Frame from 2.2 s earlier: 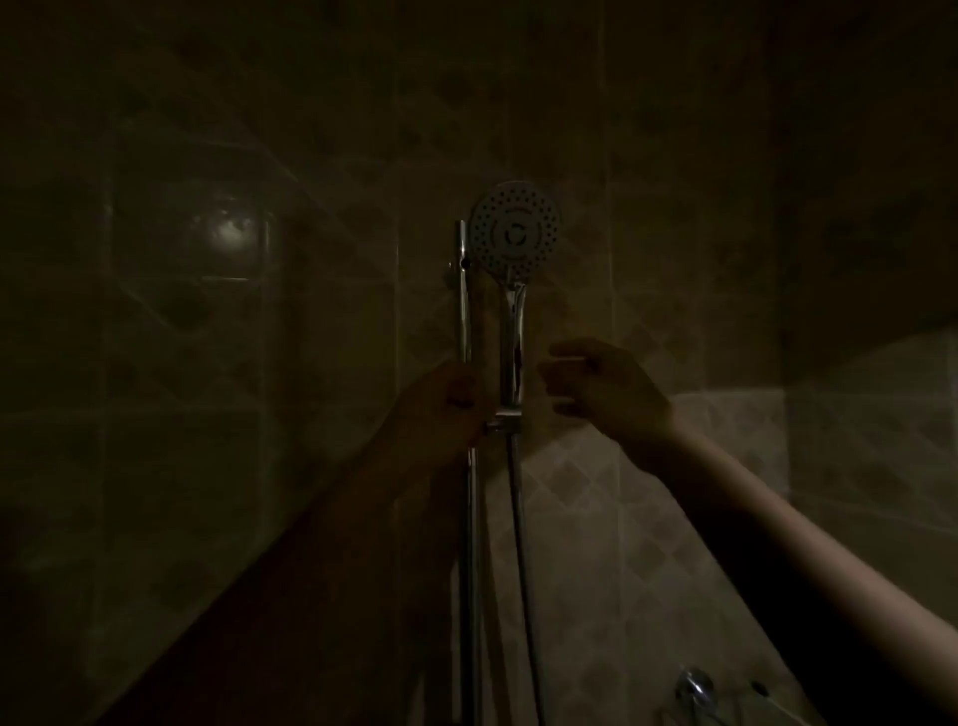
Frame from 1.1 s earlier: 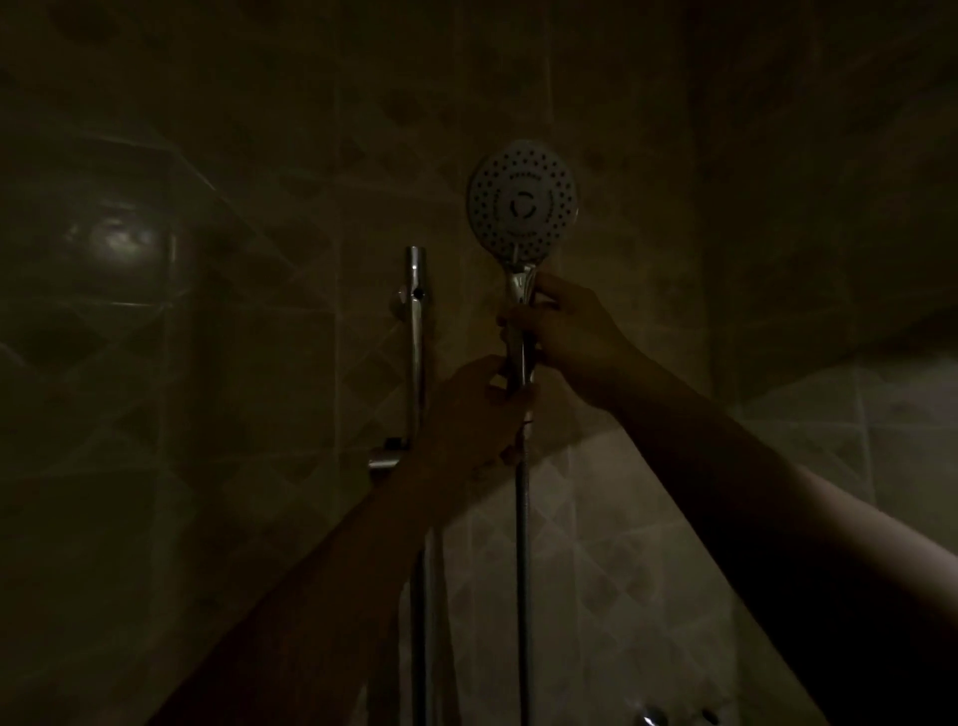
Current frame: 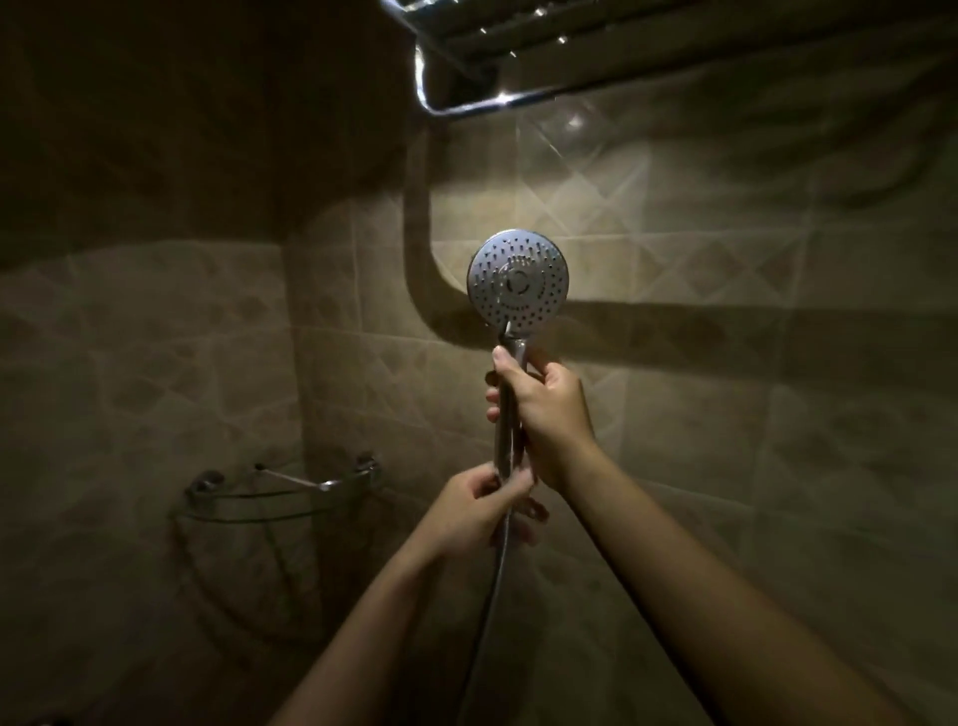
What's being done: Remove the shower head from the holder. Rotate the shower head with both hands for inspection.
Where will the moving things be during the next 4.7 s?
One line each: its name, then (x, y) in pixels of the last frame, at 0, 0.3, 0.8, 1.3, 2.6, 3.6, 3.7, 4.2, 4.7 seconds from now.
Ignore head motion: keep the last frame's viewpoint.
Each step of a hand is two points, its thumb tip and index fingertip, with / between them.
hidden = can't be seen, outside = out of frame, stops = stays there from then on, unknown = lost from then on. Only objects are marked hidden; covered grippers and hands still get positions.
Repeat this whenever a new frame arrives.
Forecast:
chrome handheld shower head: (516, 317) (595, 428) (606, 513) (545, 523) (530, 527) (533, 539) (534, 541) (522, 544) (536, 548)
flexible metal shower hose: (488, 614) outside outside outside outside outside outside outside outside
left hand: (534, 475)/(539, 488) (614, 590)/(619, 603) (632, 702)/(622, 711) (570, 693)/(566, 694) (567, 675)/(549, 677) (561, 694)/(543, 691) (562, 694)/(543, 690) (561, 707)/(545, 710) (561, 703)/(555, 707)
right hand: (494, 352)/(493, 366) (569, 444)/(563, 458) (557, 520)/(582, 567) (517, 584)/(535, 580) (526, 582)/(535, 565) (513, 595)/(528, 591) (513, 599)/(533, 591) (519, 609)/(523, 590) (519, 608)/(524, 584)

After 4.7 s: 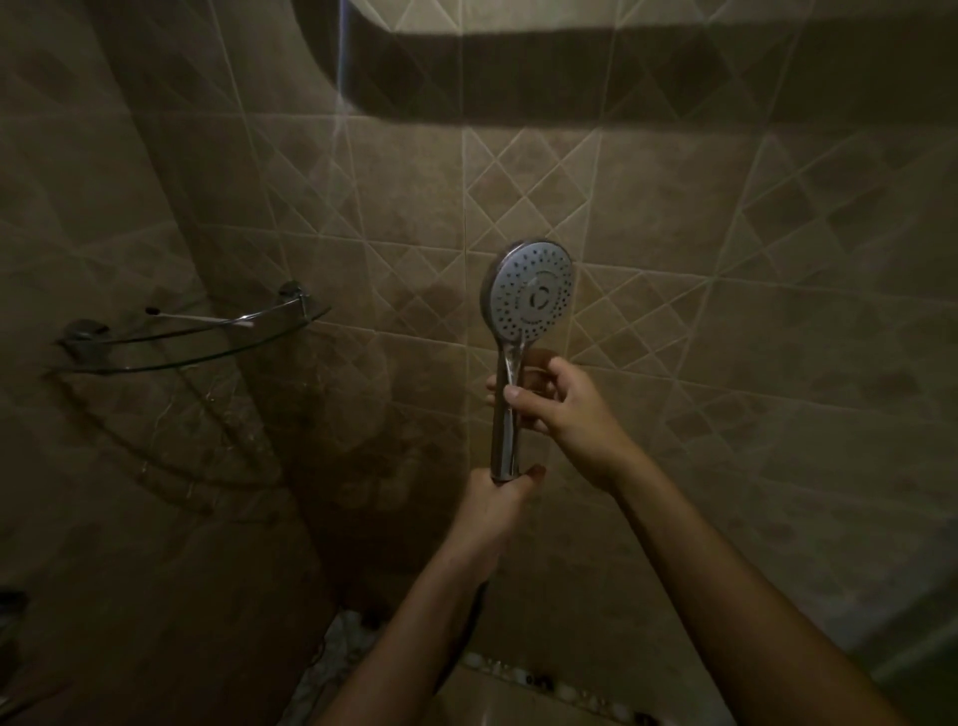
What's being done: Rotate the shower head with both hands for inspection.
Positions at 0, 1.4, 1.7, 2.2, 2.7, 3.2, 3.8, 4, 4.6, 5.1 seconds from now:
chrome handheld shower head: (521, 329) (518, 325) (536, 333) (545, 332) (526, 329) (535, 334) (554, 333) (537, 331) (519, 329) (546, 335)
left hand: (545, 464)/(536, 470) (549, 468)/(533, 470) (556, 465)/(552, 472) (554, 474)/(551, 484) (553, 475)/(546, 483) (548, 472)/(539, 476) (559, 481)/(561, 496) (554, 485)/(552, 496) (557, 479)/(546, 482) (560, 475)/(550, 482)
right hand: (505, 390)/(505, 371) (507, 391)/(515, 375) (512, 388)/(516, 387) (512, 393)/(526, 390) (522, 389)/(518, 383) (522, 385)/(515, 368) (512, 394)/(515, 375) (516, 397)/(523, 392) (517, 399)/(516, 376) (513, 395)/(520, 383)

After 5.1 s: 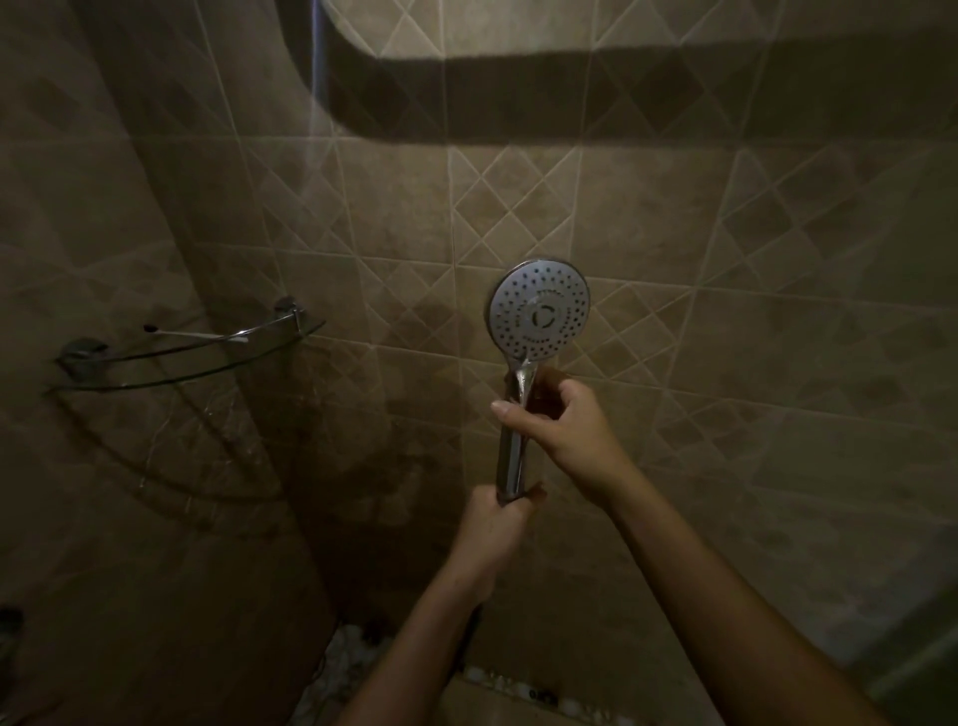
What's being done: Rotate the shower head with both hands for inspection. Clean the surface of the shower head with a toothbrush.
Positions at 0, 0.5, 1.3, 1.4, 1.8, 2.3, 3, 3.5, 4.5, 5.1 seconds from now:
chrome handheld shower head: (531, 347) (555, 344) (503, 408) (498, 432) (493, 539) (484, 681) (476, 685) (440, 563) (286, 442) (81, 361)
flexible metal shower hose: (469, 636) (449, 562) (311, 526) (313, 542) (334, 639) outside outside outside stops
left hand: (548, 486)/(539, 493) (536, 478)/(533, 485) (479, 524)/(463, 538) (472, 534)/(455, 555) (450, 627)/(437, 649) outside unknown
right hand: (498, 407)/(506, 395) (497, 410)/(514, 372) (488, 460)/(485, 432) (485, 482)/(483, 456) (482, 579)/(478, 560) (483, 721)/(477, 708) (472, 725)/(465, 717) (438, 612)/(431, 597) (284, 476)/(276, 465) (155, 354)/(130, 345)

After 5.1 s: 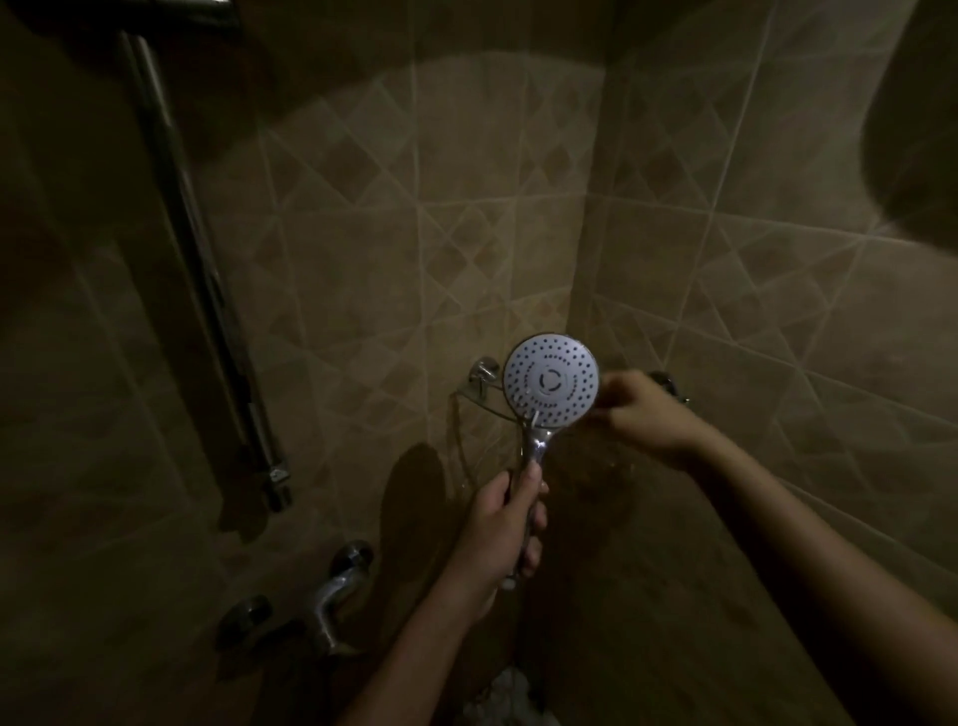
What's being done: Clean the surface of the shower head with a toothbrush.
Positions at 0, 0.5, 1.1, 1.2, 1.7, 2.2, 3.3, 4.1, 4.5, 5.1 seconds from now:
chrome handheld shower head: (543, 416) (515, 405) (611, 448) (663, 479) outside outside outside outside outside outside
white toothbrush: hidden hidden (688, 362) (749, 406) outside outside outside outside outside outside
left hand: (535, 465)/(547, 493) (510, 451)/(527, 464) (607, 500)/(621, 521) (662, 535)/(673, 554) outside outside outside outside outside outside
right hand: (584, 420)/(564, 404) (587, 393)/(588, 391) (725, 393)/(703, 416) (793, 445)/(775, 479) outside outside outside outside outside outside

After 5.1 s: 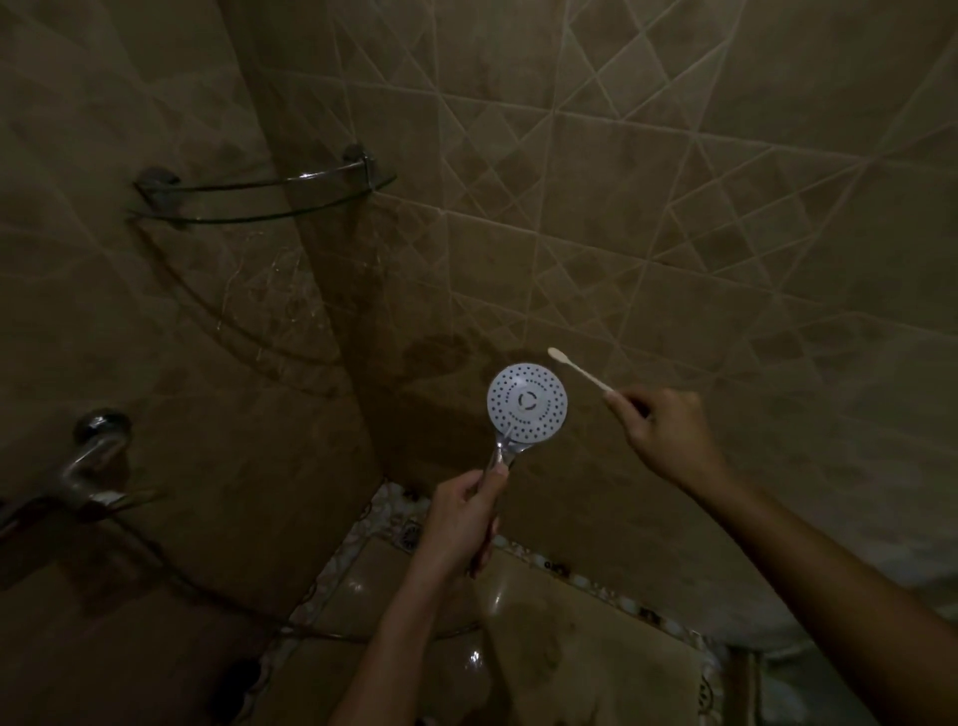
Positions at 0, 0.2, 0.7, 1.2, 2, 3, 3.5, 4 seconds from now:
white toothbrush: (585, 374) (555, 435) (588, 384) (581, 406) (559, 452) (586, 423) (586, 436) (621, 389)
left hand: (503, 464)/(502, 503) (506, 468)/(508, 505) (509, 468)/(508, 505) (513, 466)/(517, 506) (512, 465)/(512, 505) (506, 457)/(515, 490) (510, 457)/(522, 491) (512, 461)/(523, 495)
right hand: (606, 393)/(601, 402) (581, 440)/(588, 461) (614, 406)/(611, 416) (607, 419)/(611, 438) (586, 464)/(602, 485) (614, 438)/(623, 458) (614, 450)/(619, 468) (644, 410)/(649, 432)

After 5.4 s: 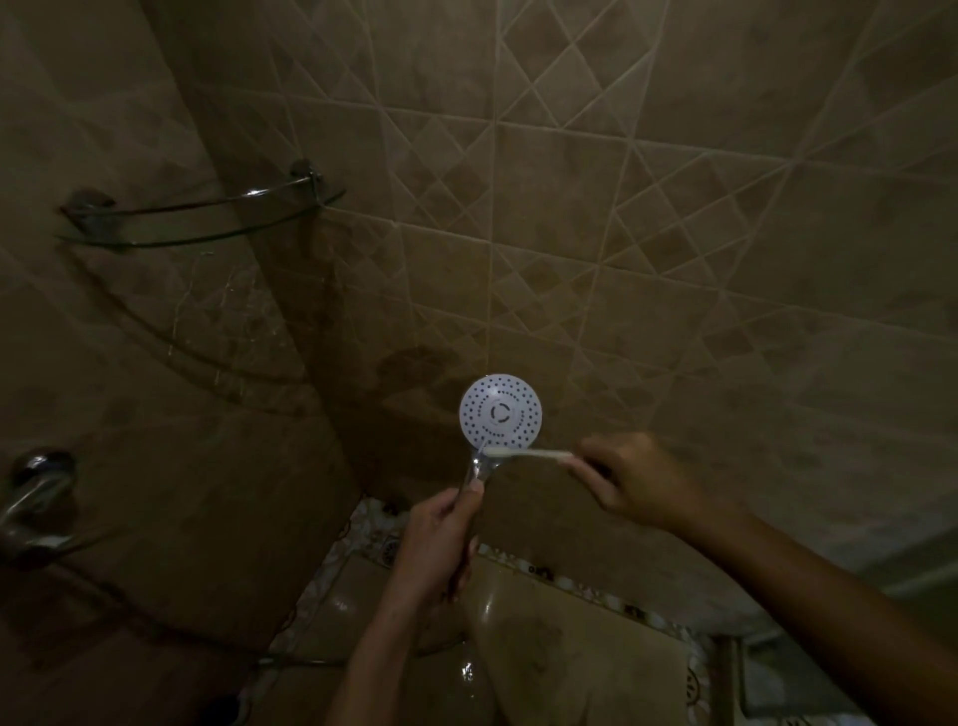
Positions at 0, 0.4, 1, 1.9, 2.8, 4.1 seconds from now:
chrome handheld shower head: (493, 442) (496, 446) (490, 450) (486, 455) (476, 459) (519, 474)
white toothbrush: (536, 454) (560, 396) (551, 390) (535, 413) (507, 403) (564, 477)
left hand: (479, 481)/(481, 525) (482, 485)/(482, 528) (476, 490)/(476, 531) (472, 494)/(470, 534) (460, 498)/(455, 536) (515, 521)/(524, 560)
right hand: (563, 458)/(578, 477) (582, 414)/(583, 430) (574, 407)/(575, 422) (562, 422)/(571, 442) (531, 415)/(543, 438) (596, 477)/(605, 495)

